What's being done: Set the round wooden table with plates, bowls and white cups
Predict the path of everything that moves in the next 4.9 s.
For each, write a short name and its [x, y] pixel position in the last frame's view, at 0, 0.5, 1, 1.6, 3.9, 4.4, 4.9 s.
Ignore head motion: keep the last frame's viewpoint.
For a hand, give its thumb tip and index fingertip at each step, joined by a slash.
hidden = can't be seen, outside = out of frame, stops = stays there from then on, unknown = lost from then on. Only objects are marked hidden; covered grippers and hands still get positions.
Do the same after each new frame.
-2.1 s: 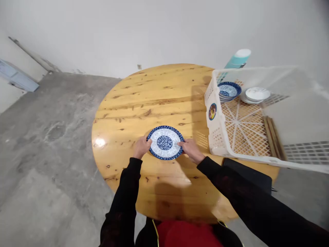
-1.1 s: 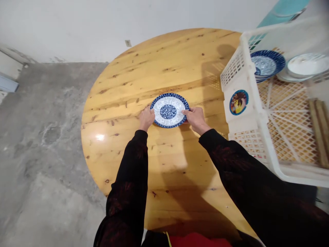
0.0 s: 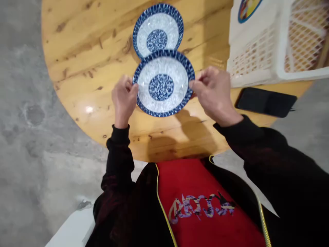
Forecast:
blue and white patterned plate: [163, 84] [167, 127] [162, 128] [162, 131] [140, 124] stops
left hand: [134, 87]/[131, 90] [146, 125]/[144, 130] [142, 127]/[143, 129] [140, 145]/[141, 147] [128, 36]/[123, 41] unknown
right hand: [187, 94]/[191, 95] [186, 126]/[189, 127] [180, 130]/[182, 130] [181, 130]/[182, 132] unknown

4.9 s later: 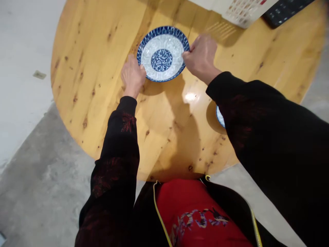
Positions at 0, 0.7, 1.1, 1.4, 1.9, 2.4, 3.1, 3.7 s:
blue and white patterned plate: hidden [134, 133] [137, 137] [140, 137] [141, 140] [138, 138] stops

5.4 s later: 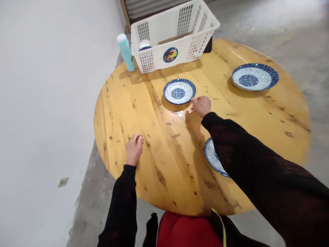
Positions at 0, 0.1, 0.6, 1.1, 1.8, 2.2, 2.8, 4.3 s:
blue and white patterned plate: [179, 91] [179, 91] [180, 91] [178, 88] [140, 160] [142, 160] [136, 154] [135, 151]
left hand: [142, 138]/[144, 140] [146, 127]/[148, 130] [167, 96]/[164, 97] [155, 88]/[155, 94] [130, 153]/[126, 153] [132, 151]/[126, 152] [125, 147]/[121, 149] [124, 140]/[122, 144]

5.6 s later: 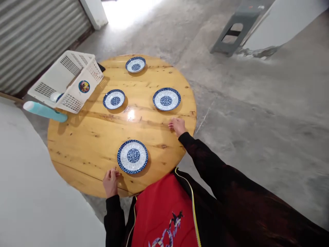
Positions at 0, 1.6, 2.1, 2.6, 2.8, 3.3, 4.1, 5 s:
blue and white patterned plate: [114, 99] [114, 99] [114, 107] [80, 147] [74, 150] [73, 151] [71, 152] [73, 148]
left hand: [114, 169]/[116, 170] [104, 159]/[108, 162] [94, 159]/[97, 161] [78, 154]/[82, 154] [71, 158]/[74, 158] [72, 159]/[74, 160] [70, 161]/[72, 162] [68, 156]/[70, 159]
right hand: [169, 117]/[171, 121] [135, 113]/[134, 115] [127, 112]/[124, 112] [97, 146]/[95, 146] [90, 148]/[88, 149] [90, 149]/[89, 151] [90, 150]/[88, 151] [90, 164]/[90, 164]

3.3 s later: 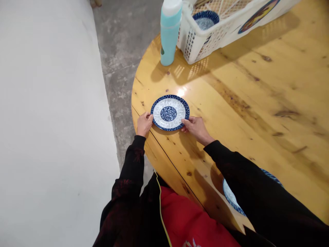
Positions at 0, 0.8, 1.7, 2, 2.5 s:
left hand: [152, 115]/[153, 118] [149, 116]/[150, 119] [153, 110]/[151, 115] [155, 129]/[154, 129] outside
right hand: [181, 120]/[183, 124] [182, 123]/[183, 125] [176, 141]/[173, 139] [178, 174]/[173, 172] outside

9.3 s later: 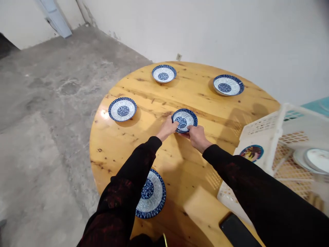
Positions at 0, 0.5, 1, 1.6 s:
left hand: [179, 122]/[177, 119] [183, 117]/[182, 116] [168, 111]/[168, 116] [77, 241]/[85, 224]
right hand: [186, 128]/[187, 125] [191, 123]/[191, 121] [186, 144]/[190, 144] outside

